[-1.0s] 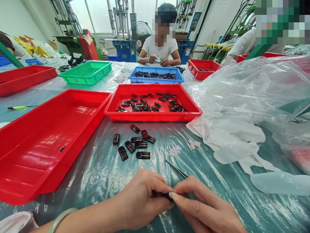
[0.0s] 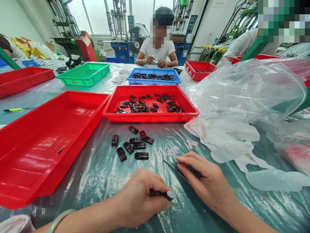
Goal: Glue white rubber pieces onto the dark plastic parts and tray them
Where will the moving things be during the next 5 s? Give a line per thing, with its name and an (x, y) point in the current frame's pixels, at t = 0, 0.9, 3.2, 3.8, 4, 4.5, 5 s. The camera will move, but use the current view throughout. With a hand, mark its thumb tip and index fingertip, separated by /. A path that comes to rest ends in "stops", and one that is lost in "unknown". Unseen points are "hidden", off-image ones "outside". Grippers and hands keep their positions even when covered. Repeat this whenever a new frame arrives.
white oval rubber piece: (171, 194) (171, 195) (169, 194) (168, 192) (168, 192) (167, 181) hidden
left hand: (171, 203)/(175, 209) (170, 205)/(176, 207) (172, 204)/(175, 209) (170, 205)/(171, 215) (172, 202)/(168, 214) (174, 192)/(163, 203) (170, 176)/(169, 206)
right hand: (182, 163)/(175, 162) (181, 160)/(177, 161) (178, 196)/(171, 200) (181, 199)/(169, 199) (181, 197)/(168, 199) (178, 197)/(169, 175) (175, 201)/(165, 181)

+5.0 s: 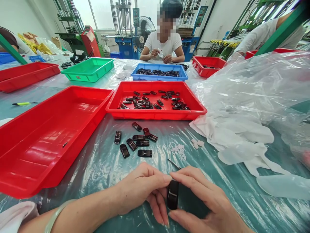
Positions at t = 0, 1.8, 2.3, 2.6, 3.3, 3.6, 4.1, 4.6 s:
dark plastic part: (124, 151) (124, 151) (136, 154) (160, 168) (165, 183) (165, 184) (166, 189) (170, 200)
translucent glue bottle: (285, 186) (285, 186) (285, 186) (285, 186) (285, 186) outside outside (269, 190)
left hand: (175, 176)/(173, 206) (99, 150)/(110, 149) (140, 158)/(140, 164) (161, 150)/(165, 170) (175, 182)/(169, 194) (176, 183)/(170, 195) (179, 188)/(171, 201) (180, 198)/(176, 213)
right hand: (179, 201)/(169, 180) (178, 194)/(170, 181) stops

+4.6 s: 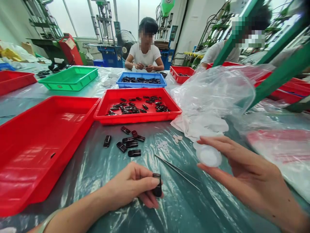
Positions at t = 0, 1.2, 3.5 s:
dark plastic part: (157, 185) (159, 198) (159, 204)
translucent glue bottle: (209, 155) (176, 178) (177, 187)
left hand: (164, 180)/(163, 195) (165, 210)/(168, 212) (164, 217)/(172, 210)
right hand: (202, 162)/(199, 140) (194, 187)/(170, 172) (185, 189)/(170, 189)

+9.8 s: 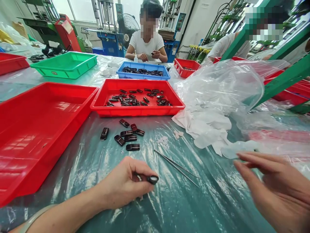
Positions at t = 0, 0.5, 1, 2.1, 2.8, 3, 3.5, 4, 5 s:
left hand: (156, 189)/(159, 186) (155, 190)/(161, 188) (154, 190)/(162, 192) (156, 186)/(153, 197) (156, 185)/(158, 194) stops

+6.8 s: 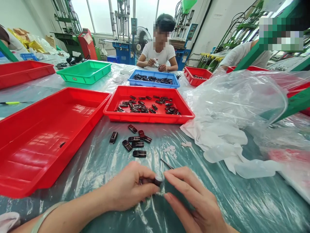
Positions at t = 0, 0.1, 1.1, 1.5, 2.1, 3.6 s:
dark plastic part: (155, 182) (151, 176) (38, 142) hidden hidden hidden
dark plastic part: (113, 137) (113, 137) (113, 137) (113, 137) (114, 136) (161, 189)
translucent glue bottle: (256, 169) (256, 169) (256, 169) (256, 169) (256, 169) (181, 166)
white oval rubber piece: (159, 179) (155, 173) hidden hidden hidden hidden
left hand: (158, 188)/(157, 197) (156, 184)/(154, 193) (52, 134)/(55, 141) (88, 137)/(92, 134) (114, 136)/(113, 137) (166, 200)/(164, 191)

